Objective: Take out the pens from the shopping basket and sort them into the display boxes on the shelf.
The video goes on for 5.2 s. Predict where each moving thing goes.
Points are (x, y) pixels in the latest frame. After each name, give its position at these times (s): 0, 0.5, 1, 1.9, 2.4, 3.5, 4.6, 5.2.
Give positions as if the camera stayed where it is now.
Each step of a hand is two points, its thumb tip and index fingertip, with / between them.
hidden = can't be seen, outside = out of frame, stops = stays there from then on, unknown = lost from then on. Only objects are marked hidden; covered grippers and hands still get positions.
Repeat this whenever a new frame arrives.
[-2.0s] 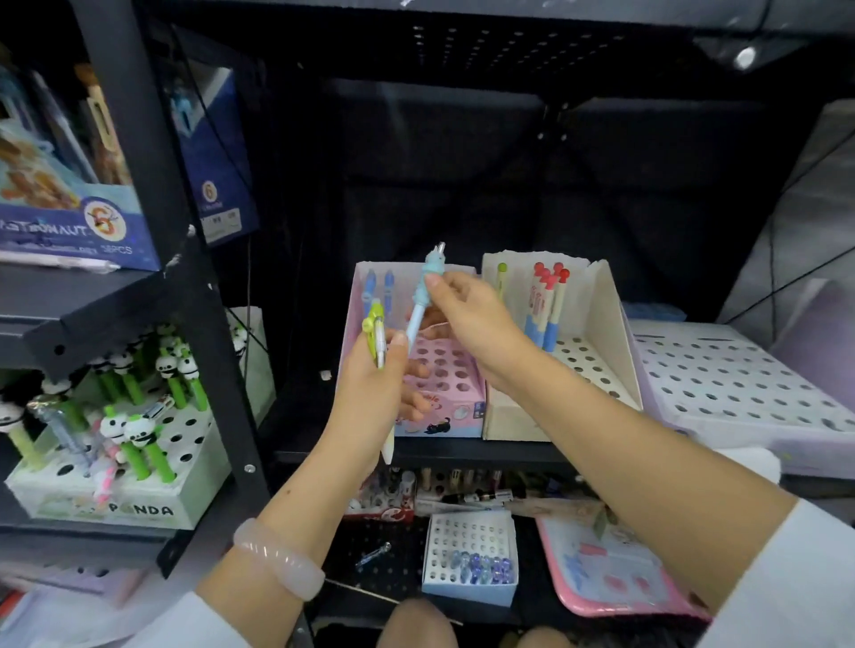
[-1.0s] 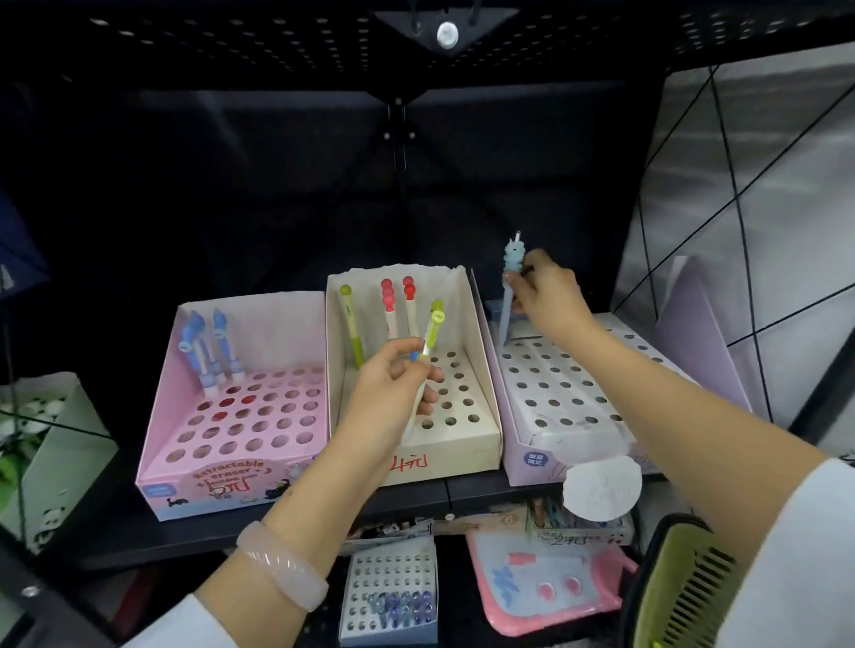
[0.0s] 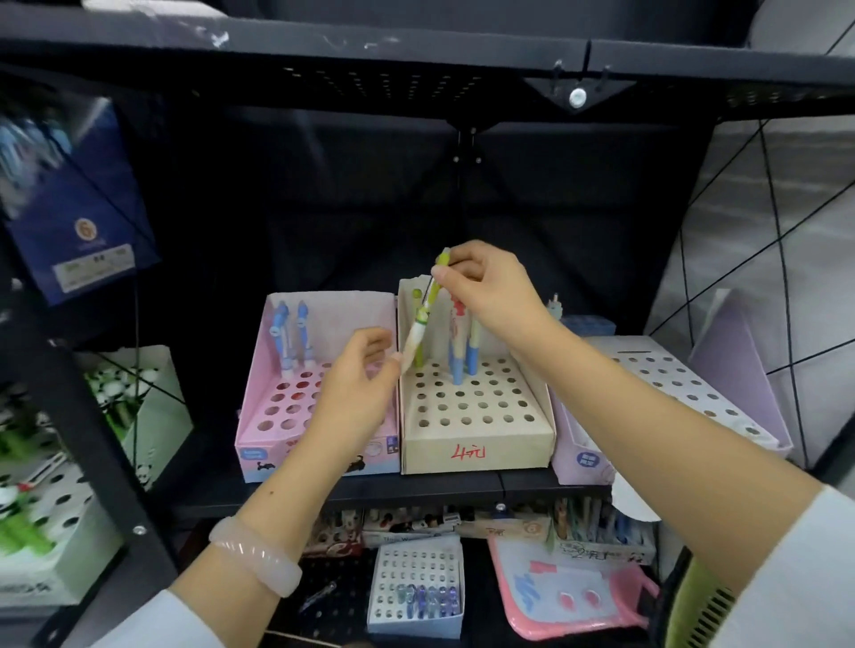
short green and white eraser pen: (425, 310) (339, 313) (328, 332) stops
left hand: (398, 347)/(396, 324) (265, 372)/(266, 344) (257, 385)/(264, 355) (660, 541)/(675, 515) outside outside outside outside
right hand: (434, 263)/(435, 261) (337, 275)/(349, 275) (325, 309)/(337, 312) (675, 544)/(662, 537) outside outside outside outside

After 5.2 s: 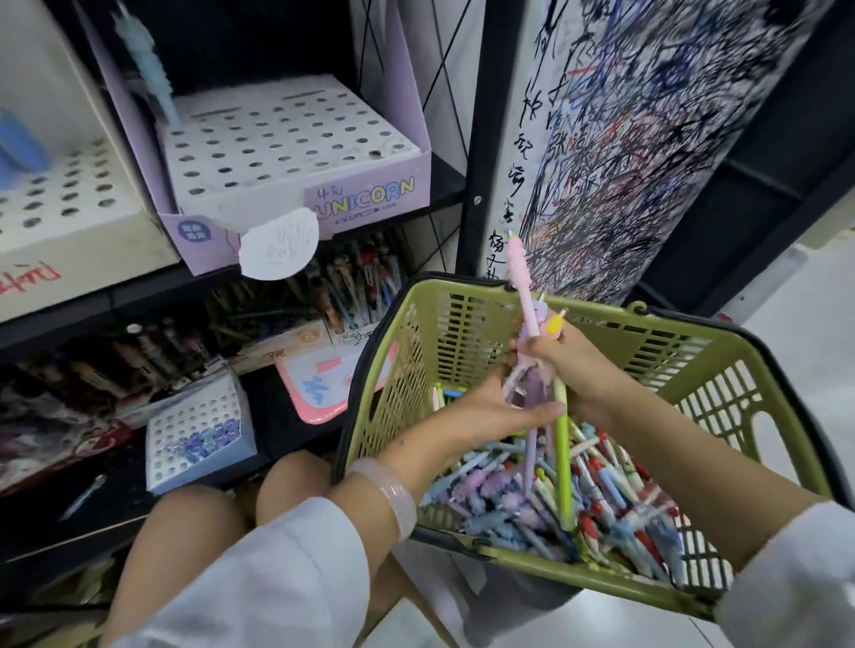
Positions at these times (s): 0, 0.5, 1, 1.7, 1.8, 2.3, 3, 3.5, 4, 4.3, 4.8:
bunch of pink, purple and green pens: (538, 367) (500, 356) (478, 360) (389, 374) (372, 374) (140, 397) outside outside outside outside outside
pink unicorn pen: hidden hidden hidden hidden hidden (223, 383) (214, 19) (230, 20) (245, 54) (233, 74) (212, 53)
purple unicorn pen: hidden hidden hidden (410, 401) (395, 397) (153, 443) outside outside outside outside (106, 14)
green pen with ball top: (562, 448) hidden hidden (397, 401) (375, 402) (157, 445) outside outside (6, 170) (7, 167) (21, 164)
left hand: (562, 400)/(534, 357) (521, 397)/(523, 388) (495, 400)/(483, 404) (419, 362)/(428, 362) (398, 372)/(403, 372) (206, 406)/(217, 400) (20, 171)/outside (25, 112)/(16, 130) (48, 120)/(54, 135) (53, 121)/(57, 134) (58, 116)/(54, 134)
right hand: (511, 346)/(515, 336) (489, 303)/(492, 277) (482, 311)/(480, 288) (438, 406)/(420, 391) (422, 387)/(405, 404) (216, 302)/(191, 296) outside outside (219, 7)/outside outside outside

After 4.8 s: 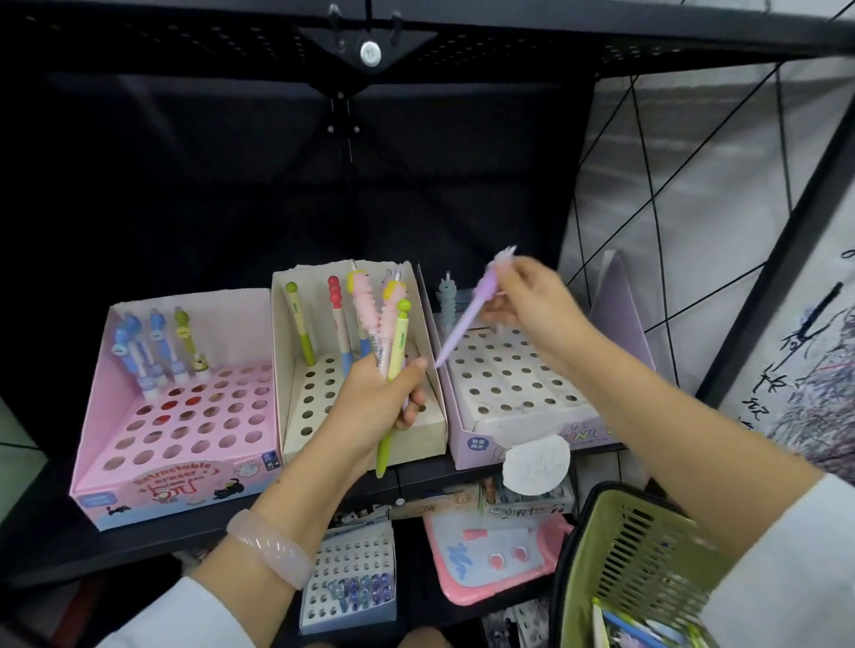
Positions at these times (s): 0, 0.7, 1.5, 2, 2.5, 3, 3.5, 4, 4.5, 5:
bunch of pink, purple and green pens: (387, 350) (414, 341) (433, 355) (432, 350) (441, 352) (422, 358) (418, 357) (422, 357) hidden hidden
purple unicorn pen: (474, 307) (554, 288) (551, 295) stops
purple unicorn pen: hidden hidden (518, 277) (570, 286) (568, 290) stops
pink unicorn pen: hidden hidden hidden (450, 327) (467, 326) (548, 265) (526, 281) (517, 303) stops
pink unicorn pen: hidden hidden hidden (425, 331) (430, 326) (419, 337) (417, 336) (420, 336) (467, 304) (546, 282)
green pen with ball top: (393, 385) (415, 375) (432, 388) (427, 388) (433, 389) (421, 390) (416, 387) (418, 386) (437, 386) (417, 369)
left hand: (421, 357)/(418, 370) (441, 354)/(435, 363) (468, 354)/(452, 369) (451, 356)/(459, 356) (459, 352)/(463, 354) (448, 356)/(447, 361) (436, 353)/(444, 361) (439, 355)/(445, 360) (455, 368)/(460, 362) (426, 337)/(447, 339)
right hand: (496, 263)/(483, 278) (553, 267)/(554, 264) (535, 245)/(531, 249) (574, 270)/(576, 269) (527, 280)/(523, 292) (564, 230)/(566, 222) (527, 252)/(534, 243) (519, 281)/(523, 282) (484, 263)/(473, 275) (553, 251)/(557, 255)

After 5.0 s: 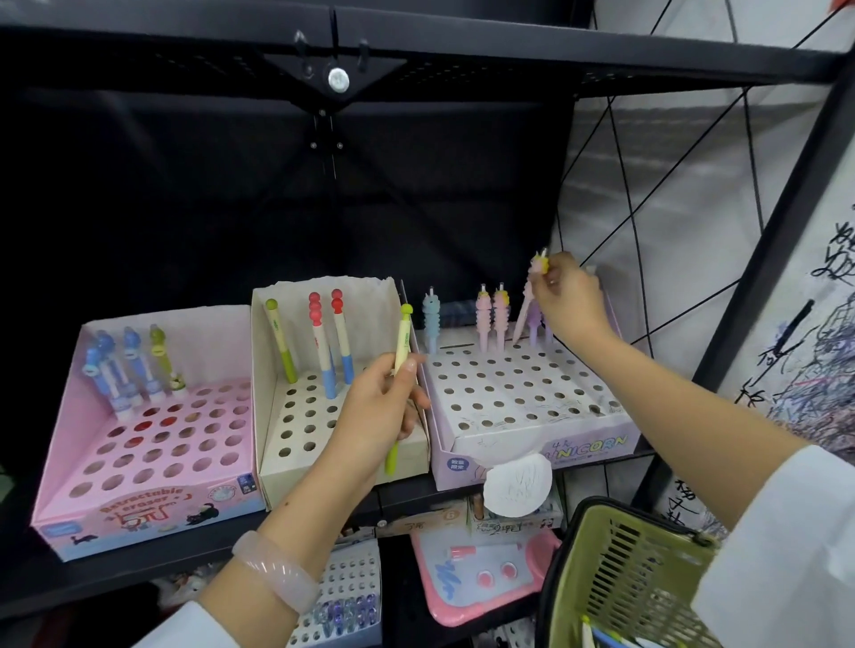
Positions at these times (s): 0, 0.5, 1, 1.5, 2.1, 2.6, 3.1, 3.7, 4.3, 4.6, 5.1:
pink unicorn pen: (529, 297) (523, 303) (517, 310) stops
green pen with ball top: (398, 387) (400, 393) (400, 396) (397, 396) (325, 300) (306, 309) (309, 314) (302, 338) stops
left hand: (408, 355)/(429, 356) (405, 368)/(427, 368) (405, 370)/(428, 371) (394, 373)/(422, 368) (278, 355)/(291, 332) (232, 377)/(243, 347) (226, 378)/(239, 350) (229, 380)/(244, 354) (542, 526)/(562, 503) outside/(678, 642) outside
right hand: (536, 267)/(540, 270) (525, 279)/(532, 284) (518, 291)/(524, 294) (514, 297)/(517, 272) (336, 257)/(333, 262) (297, 280)/(304, 276) (305, 284)/(308, 283) (292, 290)/(283, 290) (560, 458)/(534, 454) outside outside

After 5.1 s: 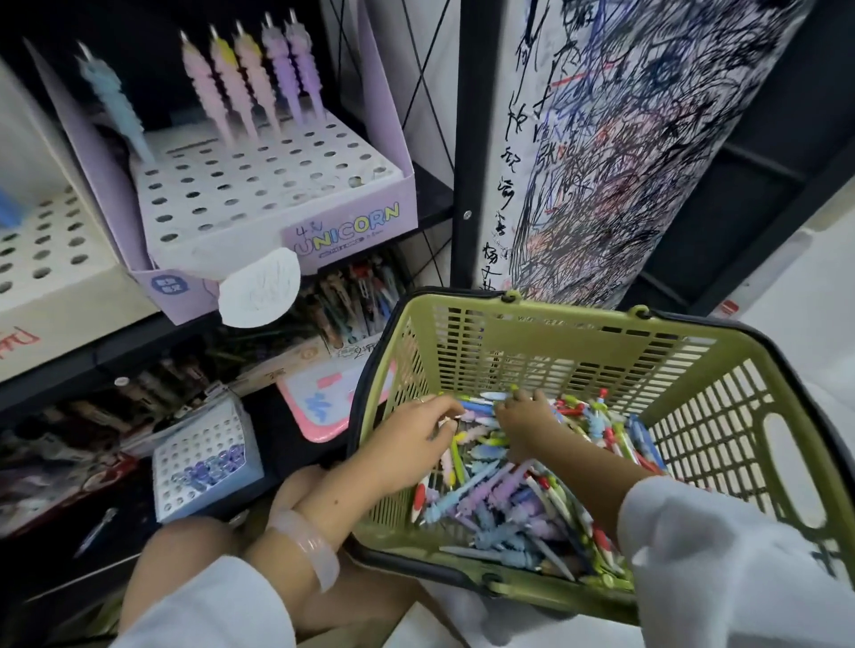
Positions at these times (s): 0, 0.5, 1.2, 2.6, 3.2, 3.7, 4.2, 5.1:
bunch of blue, white and green pens: hidden (490, 416) (485, 389) (340, 361) (197, 342) outside outside outside
blue and white pen with red top: hidden hidden (457, 291) (444, 300) (262, 270) outside outside outside
green pen with ball top: hidden hidden (505, 424) (356, 386) (220, 370) outside outside outside
left hand: (457, 414)/(469, 401) (449, 406)/(463, 395) (516, 412)/(487, 357) (369, 386)/(355, 339) (252, 347)/(208, 301) outside outside outside
right hand: (506, 444)/(499, 401) (503, 434)/(502, 396) (464, 358)/(453, 355) (448, 294)/(410, 288) (246, 245)/(226, 278) outside outside outside

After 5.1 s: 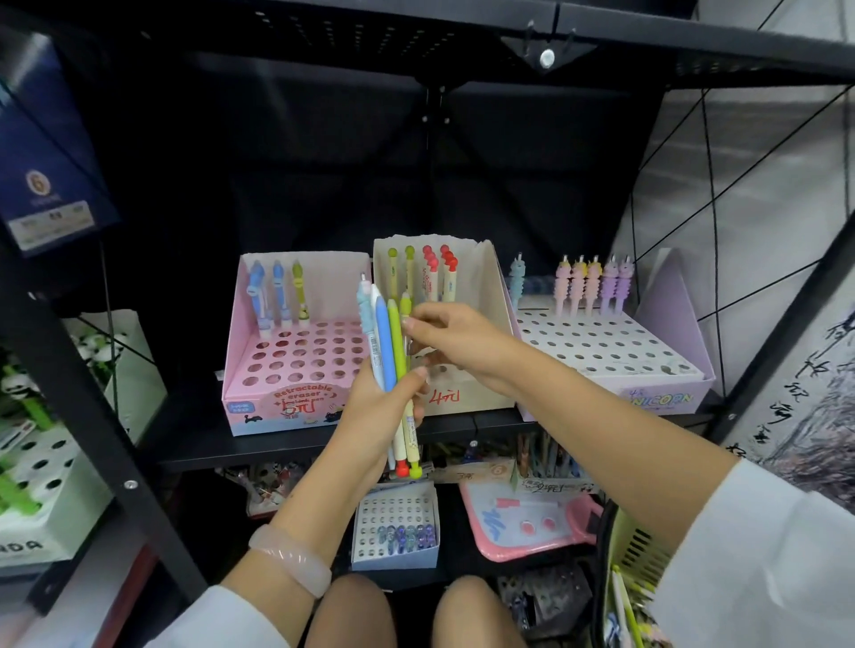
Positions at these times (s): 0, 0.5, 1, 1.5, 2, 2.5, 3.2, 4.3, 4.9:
bunch of blue, white and green pens: (387, 374) (324, 354) (234, 350) (231, 369) (239, 356) (263, 338) (293, 336) (291, 342) (310, 331)
short green and white eraser pen: (406, 334) (354, 292) (321, 275) (312, 293) (311, 283) stops
green pen with ball top: (403, 387) (344, 364) (253, 362) (250, 380) (266, 370) (336, 320) (404, 272) hidden hidden
short white and red eraser pen: hidden hidden hidden hidden hidden (276, 301) (303, 303) (302, 303) (403, 293)
left hand: (420, 365)/(416, 353) (358, 342)/(356, 348) (272, 330)/(267, 330) (268, 348)/(263, 348) (273, 332)/(273, 335) (299, 329)/(292, 320) (323, 321)/(321, 327) (330, 327)/(324, 333) (344, 314)/(347, 318)
right hand: (399, 319)/(390, 331) (367, 260)/(355, 261) (323, 242)/(331, 249) (315, 275)/(326, 289) (253, 310)/(261, 325) (368, 295)/(364, 251) (399, 253)/(405, 260) (358, 268)/(365, 270) (420, 273)/(411, 277)

